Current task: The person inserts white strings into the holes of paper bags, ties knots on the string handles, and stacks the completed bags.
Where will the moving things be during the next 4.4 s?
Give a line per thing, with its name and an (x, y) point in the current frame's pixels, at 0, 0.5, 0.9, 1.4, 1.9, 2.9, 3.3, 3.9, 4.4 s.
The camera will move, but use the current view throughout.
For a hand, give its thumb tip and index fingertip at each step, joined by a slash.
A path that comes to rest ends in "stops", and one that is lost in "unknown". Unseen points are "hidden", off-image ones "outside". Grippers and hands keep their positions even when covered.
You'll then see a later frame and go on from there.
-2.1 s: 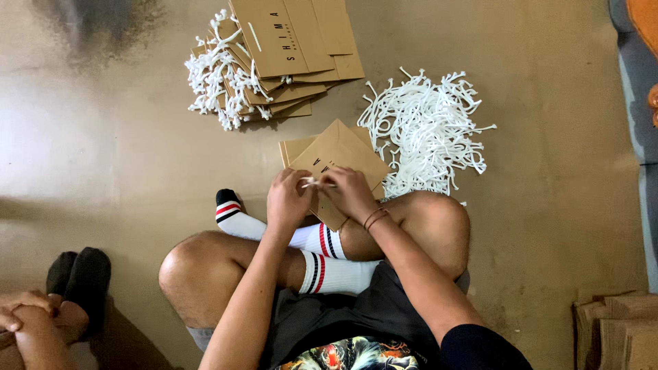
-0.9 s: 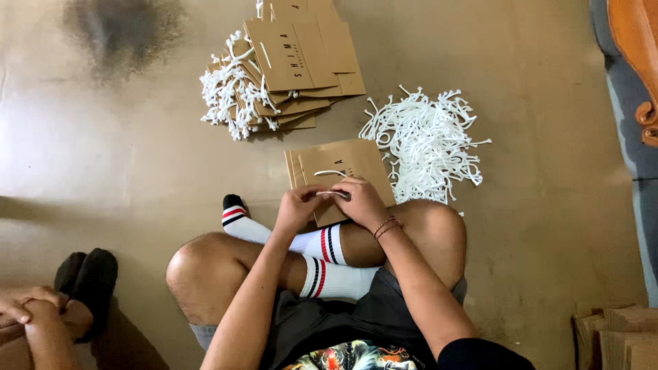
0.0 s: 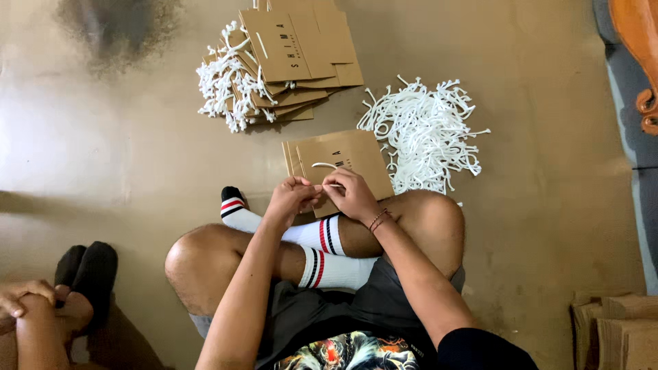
white string handle: (333, 174) (344, 174) (341, 174) (330, 173) (322, 181) (317, 179) (320, 180) (319, 183) (286, 173)
left hand: (319, 188)/(308, 184) (313, 193)/(313, 188) (316, 193)/(319, 188) (307, 186)/(311, 184) (323, 183)/(318, 176) (319, 179)/(321, 177) (323, 189)/(322, 182) (323, 187)/(321, 185) (297, 180)/(292, 174)
right hand: (324, 187)/(323, 185) (322, 194)/(324, 193) (325, 196)/(322, 197) (325, 196)/(321, 187) (324, 191)/(319, 170) (319, 179)/(317, 177) (327, 180)/(325, 183) (328, 176)/(326, 179) (361, 165)/(376, 156)

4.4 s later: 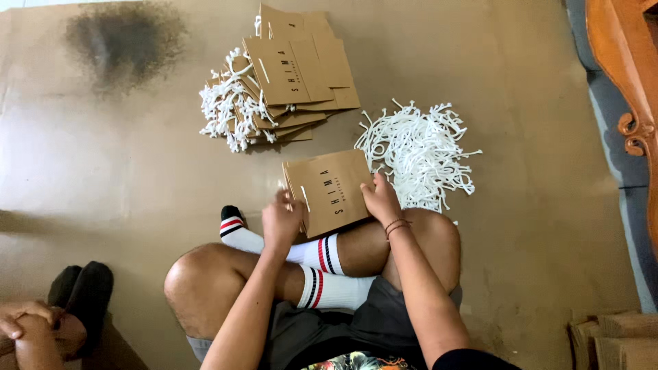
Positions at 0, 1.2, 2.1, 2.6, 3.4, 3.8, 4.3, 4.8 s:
brown SHIMA paper bag: (329, 192) (333, 198) (339, 195) (337, 197) (342, 194) (345, 194) stops
white string handle: hidden (359, 180) (362, 204) stops
left hand: (298, 200)/(292, 194) (299, 202)/(290, 189) (321, 207)/(322, 201) (316, 208)/(311, 195) (302, 201)/(298, 196) (317, 200)/(310, 189) (312, 194)/(311, 189) (314, 200)/(316, 193)
right hand: (359, 186)/(374, 176) (354, 181)/(355, 177) (323, 211)/(321, 199) (317, 209)/(317, 205) (323, 196)/(323, 196) (320, 192)/(321, 192) (316, 197)/(317, 196) (322, 203)/(318, 203)

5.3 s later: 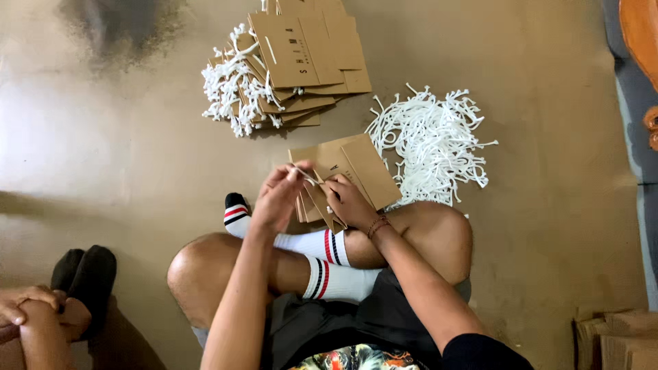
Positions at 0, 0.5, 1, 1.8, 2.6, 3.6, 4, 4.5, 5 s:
white string handle: (311, 180) (321, 186) (332, 181) (329, 183) (320, 192) (334, 178) (341, 183) (347, 187) (349, 184)
left hand: (295, 177)/(297, 172) (320, 194)/(320, 179) (329, 190)/(331, 187) (330, 191)/(330, 186) (314, 194)/(311, 184) (322, 180)/(322, 176) (341, 199)/(337, 191) (330, 202)/(322, 184) (327, 205)/(324, 202)
right hand: (328, 191)/(320, 188) (323, 194)/(324, 184) (331, 189)/(326, 181) (333, 186)/(332, 184) (321, 201)/(320, 191) (320, 199)/(321, 194) (331, 200)/(330, 196) (338, 203)/(336, 200) (341, 198)/(341, 198)

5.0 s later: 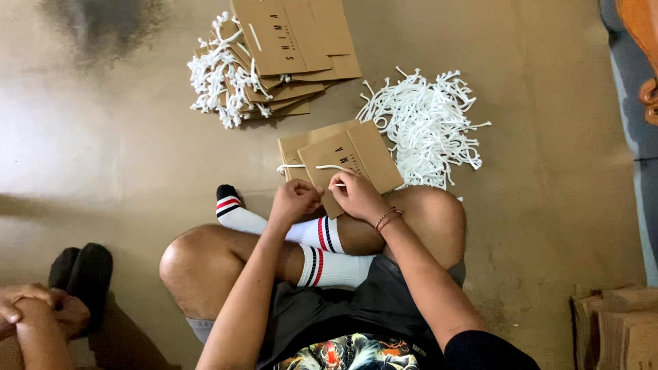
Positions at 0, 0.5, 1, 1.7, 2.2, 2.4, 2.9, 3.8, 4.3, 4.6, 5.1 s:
brown SHIMA paper bag: (351, 168) (342, 162) (341, 159) (336, 158) (339, 156) (340, 155) (335, 157) stops
white string handle: (288, 168) (285, 165) (283, 164) (282, 168) (286, 161) (287, 160) (275, 173) stops
white string handle: (340, 173) (335, 166) (332, 168) (327, 172) (325, 165) (296, 169) (316, 183) (315, 177) (317, 180) (315, 182) (305, 179)
left hand: (319, 194)/(316, 192) (313, 189)/(314, 184) (314, 182)/(316, 182) (319, 195)/(312, 200) (319, 191)/(319, 187) (257, 150)/(262, 146) (317, 187)/(310, 166) (316, 184)/(319, 181) (322, 185)/(320, 178) (319, 187)/(317, 183) (292, 188)/(292, 186)
right hand: (333, 187)/(333, 187) (329, 188)/(330, 187) (321, 197)/(322, 193) (326, 194)/(317, 180) (327, 189)/(314, 179) (325, 191)/(316, 181) (317, 189)/(315, 173) (322, 183)/(321, 181) (325, 180)/(322, 179) (324, 179)/(322, 180) (308, 196)/(316, 185)

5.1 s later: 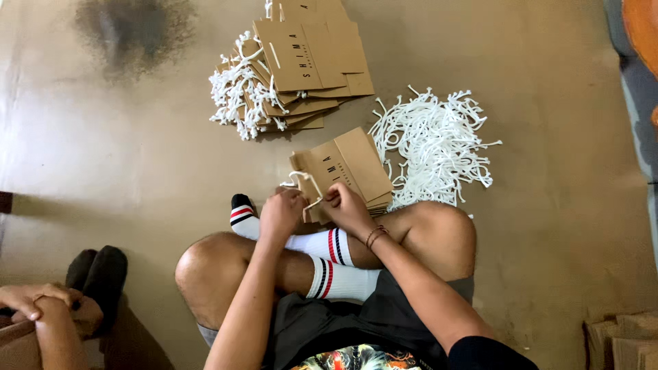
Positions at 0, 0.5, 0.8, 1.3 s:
left hand: (303, 199)/(303, 196) (312, 191)/(309, 188) (273, 179)/(271, 178) (326, 210)/(319, 211)
right hand: (319, 206)/(327, 196) (325, 216)/(317, 207) (334, 212)/(324, 203) (326, 209)/(326, 208)

